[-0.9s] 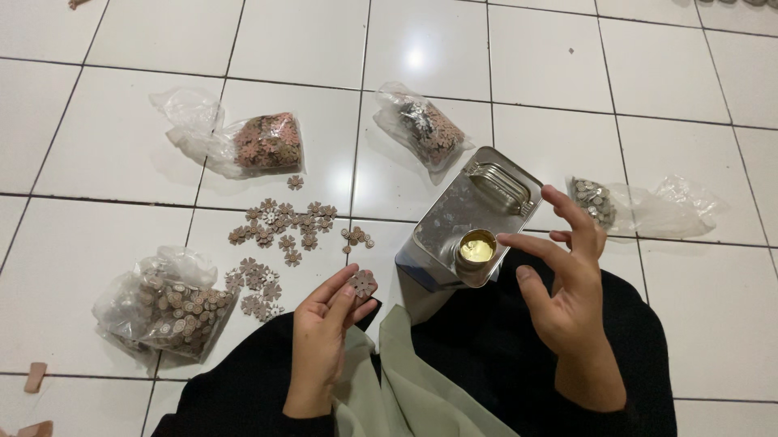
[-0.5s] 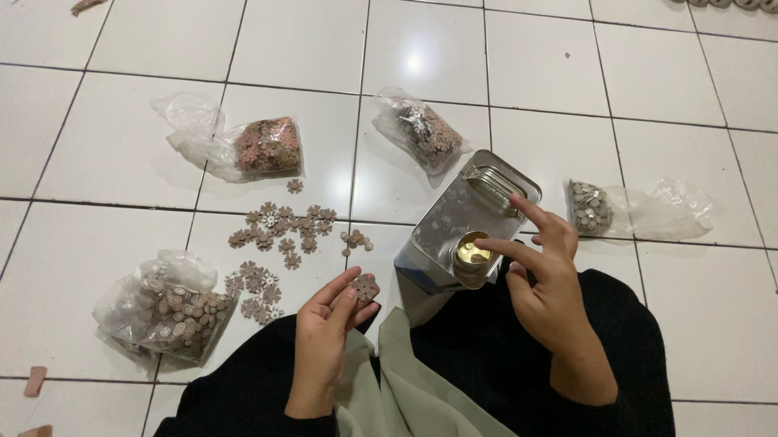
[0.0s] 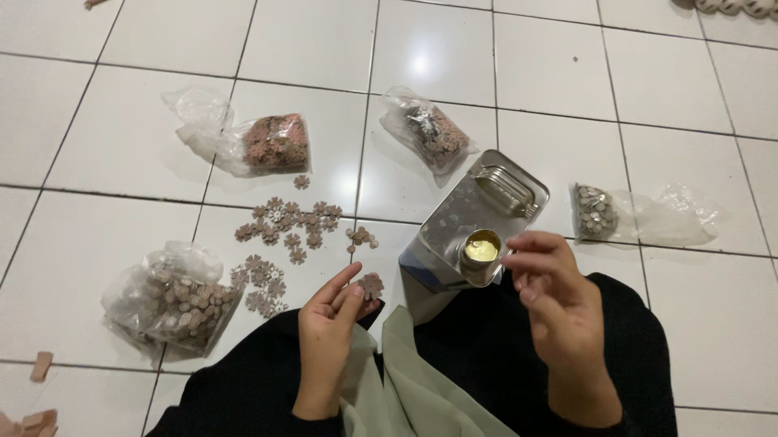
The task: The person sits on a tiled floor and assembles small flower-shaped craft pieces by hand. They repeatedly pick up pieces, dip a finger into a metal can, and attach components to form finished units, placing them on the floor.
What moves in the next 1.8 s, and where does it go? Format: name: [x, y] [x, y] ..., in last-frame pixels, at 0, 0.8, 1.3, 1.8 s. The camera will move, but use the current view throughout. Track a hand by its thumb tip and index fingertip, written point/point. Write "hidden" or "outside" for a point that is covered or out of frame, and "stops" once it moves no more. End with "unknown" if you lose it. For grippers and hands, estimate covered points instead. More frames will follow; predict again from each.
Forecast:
left hand: [357, 286]/[360, 264] [351, 290]/[343, 260] stops
right hand: [523, 296]/[506, 263] [402, 318]/[367, 290] [399, 315]/[365, 286] [396, 314]/[360, 286]

